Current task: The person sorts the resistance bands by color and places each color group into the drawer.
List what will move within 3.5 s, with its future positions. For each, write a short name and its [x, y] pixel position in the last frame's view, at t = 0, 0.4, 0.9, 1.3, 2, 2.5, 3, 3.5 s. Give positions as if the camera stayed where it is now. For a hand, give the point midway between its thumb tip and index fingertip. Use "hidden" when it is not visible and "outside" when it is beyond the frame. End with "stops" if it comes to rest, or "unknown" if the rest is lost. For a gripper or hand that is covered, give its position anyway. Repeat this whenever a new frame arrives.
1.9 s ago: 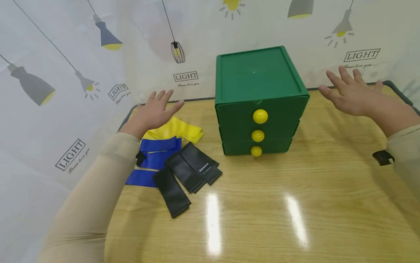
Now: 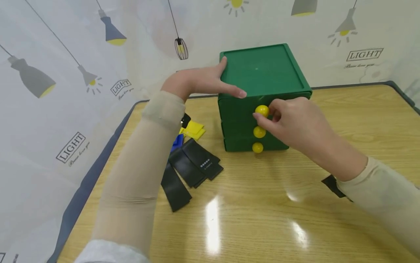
green top drawer with yellow knob: [263, 108] [265, 111] [268, 118] [269, 122] [273, 127] stops
left hand: [234, 75] [237, 71] [238, 70] [238, 70] [236, 76] [218, 92] [172, 135] [162, 167]
right hand: [262, 121] [264, 124] [268, 137] [270, 142] [279, 156] [294, 82] [281, 64] [281, 66]

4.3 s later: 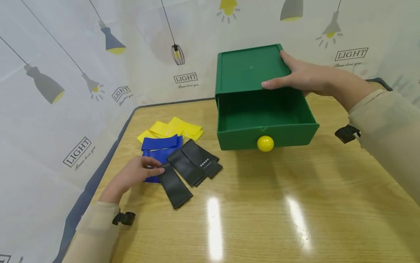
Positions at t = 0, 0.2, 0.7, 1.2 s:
plain black resistance band: [175, 186] [174, 185] [170, 171] [174, 147]
left hand: [167, 166] [165, 166] [163, 153] [167, 129]

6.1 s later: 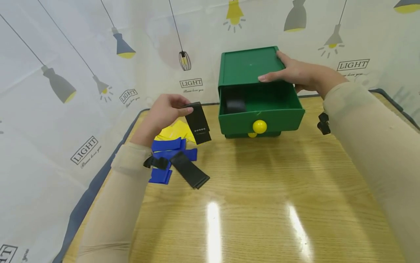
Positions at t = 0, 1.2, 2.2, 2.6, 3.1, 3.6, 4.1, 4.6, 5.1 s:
black X-Heavy resistance band: [198, 123] [201, 108] [226, 94] [248, 98] [255, 94] [253, 95] [250, 90] [252, 90] [262, 87]
left hand: [194, 110] [198, 89] [223, 68] [245, 70] [253, 67] [254, 68] [251, 72] [253, 73] [259, 69]

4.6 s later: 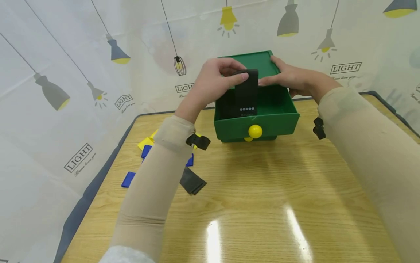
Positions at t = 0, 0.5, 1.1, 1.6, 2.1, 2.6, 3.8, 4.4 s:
black X-Heavy resistance band: [247, 94] [256, 91] [250, 102] stops
left hand: [247, 77] [253, 73] [251, 92] [249, 94] [224, 89] [181, 105] [174, 158] [178, 158]

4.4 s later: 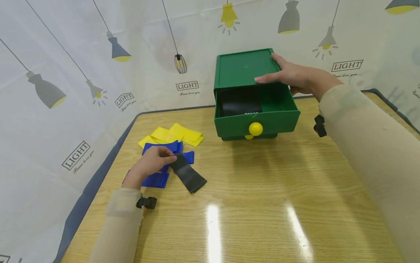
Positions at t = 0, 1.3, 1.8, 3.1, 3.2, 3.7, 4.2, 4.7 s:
plain black resistance band: [188, 172] [188, 131] [222, 135] [280, 96] [280, 94] [278, 94] stops
left hand: [178, 157] [185, 118] [221, 113] [277, 68] [277, 66] [277, 76] [272, 86] [267, 80]
right hand: [264, 68] [263, 68] [264, 68] [263, 83] [262, 82] [259, 71] [267, 67] [264, 66]

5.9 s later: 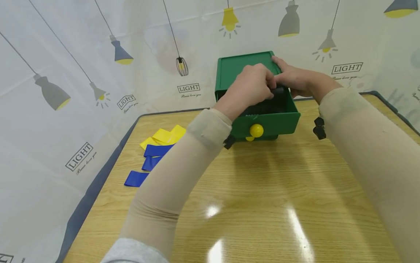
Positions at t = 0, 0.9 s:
left hand: [272, 94] [232, 78]

